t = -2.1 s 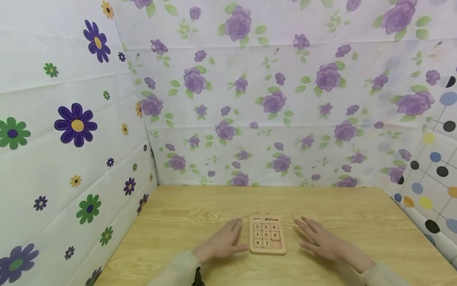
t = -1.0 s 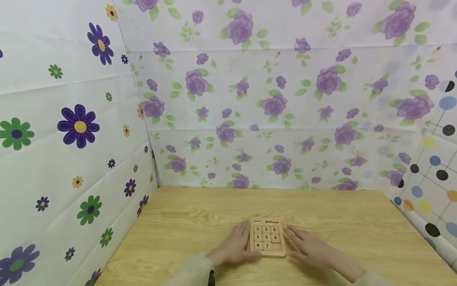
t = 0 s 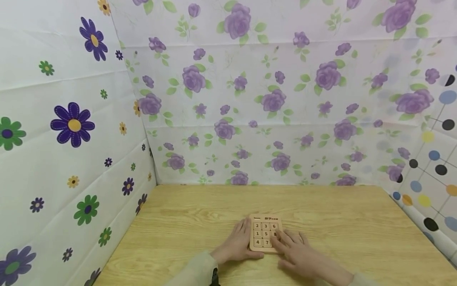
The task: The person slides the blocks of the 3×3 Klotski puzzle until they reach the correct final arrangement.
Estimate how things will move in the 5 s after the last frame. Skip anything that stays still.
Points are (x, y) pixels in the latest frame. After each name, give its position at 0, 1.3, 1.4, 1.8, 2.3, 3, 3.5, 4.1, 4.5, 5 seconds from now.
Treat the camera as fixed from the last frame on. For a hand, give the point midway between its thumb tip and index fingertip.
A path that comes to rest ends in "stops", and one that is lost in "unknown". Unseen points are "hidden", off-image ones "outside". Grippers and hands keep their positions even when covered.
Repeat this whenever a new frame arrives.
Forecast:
right hand: (270, 246) (266, 252) (267, 251) (270, 251) (270, 251) (273, 251) (268, 252) (259, 253) stops

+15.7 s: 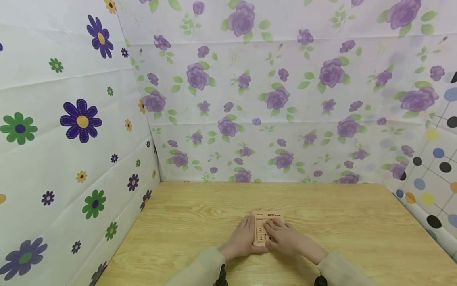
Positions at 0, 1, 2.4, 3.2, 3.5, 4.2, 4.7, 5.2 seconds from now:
right hand: (261, 231) (256, 230) (262, 226) (271, 228) unknown

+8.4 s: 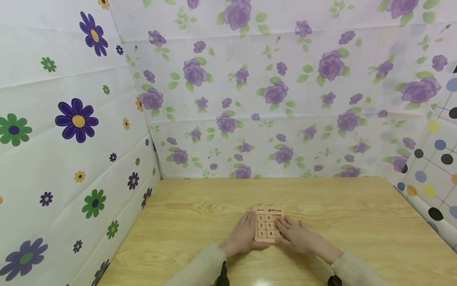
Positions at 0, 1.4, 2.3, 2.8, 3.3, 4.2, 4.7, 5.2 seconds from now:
right hand: (271, 226) (271, 224) (272, 230) (274, 235) stops

